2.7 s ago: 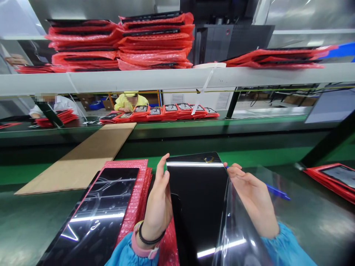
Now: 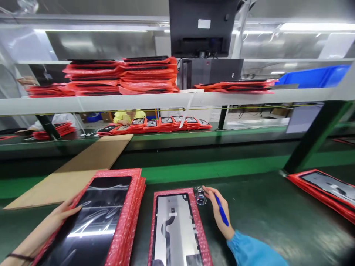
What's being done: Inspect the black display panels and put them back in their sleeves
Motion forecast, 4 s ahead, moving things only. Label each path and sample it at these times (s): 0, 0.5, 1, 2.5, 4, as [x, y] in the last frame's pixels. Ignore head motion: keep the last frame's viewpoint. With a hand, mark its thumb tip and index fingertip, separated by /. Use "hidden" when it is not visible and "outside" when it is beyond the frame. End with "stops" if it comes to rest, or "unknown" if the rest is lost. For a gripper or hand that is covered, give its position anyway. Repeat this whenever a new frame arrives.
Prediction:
black display panel: [176, 229] [176, 229] [174, 236] [174, 200] [189, 182]
blue pen: [221, 210] [213, 254] [209, 261] [250, 224] [243, 205]
left hand: [88, 195]/[85, 194] [128, 235]/[133, 227] [153, 248]/[153, 231] [156, 183]/[148, 168] unknown
right hand: [210, 191]/[205, 189] [189, 239]/[192, 249] [186, 250]/[196, 260] [206, 197]/[203, 206] [222, 192]/[214, 170]

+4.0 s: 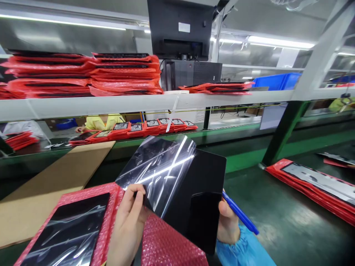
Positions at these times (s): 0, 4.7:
black display panel: [180, 192] [189, 215]
blue pen: [240, 213] [238, 192]
right hand: [217, 202]/[205, 175] [210, 177]/[217, 174]

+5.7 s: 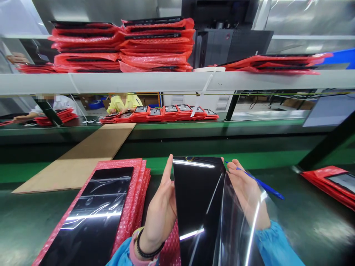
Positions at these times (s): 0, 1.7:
black display panel: [201, 211] [145, 233]
red bubble-wrap sleeve: [171, 248] [147, 230]
left hand: [169, 177]/[170, 158] [142, 207]/[138, 189]

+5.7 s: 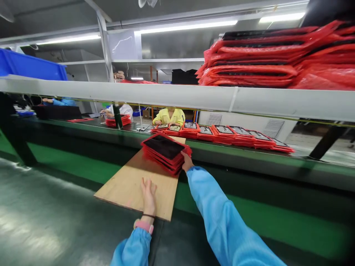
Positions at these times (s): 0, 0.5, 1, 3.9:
left hand: [149, 179]/[146, 176] [150, 182]/[146, 180] outside outside

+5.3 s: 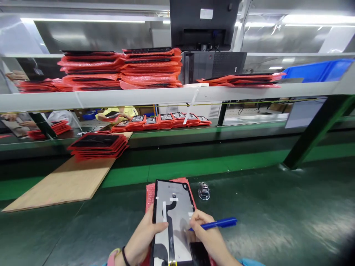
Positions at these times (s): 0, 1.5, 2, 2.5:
black display panel: [175, 222] [172, 181] [172, 178] [172, 176]
blue pen: [215, 225] hidden hidden [222, 201]
left hand: [170, 221]/[168, 203] [153, 188]/[169, 179] unknown

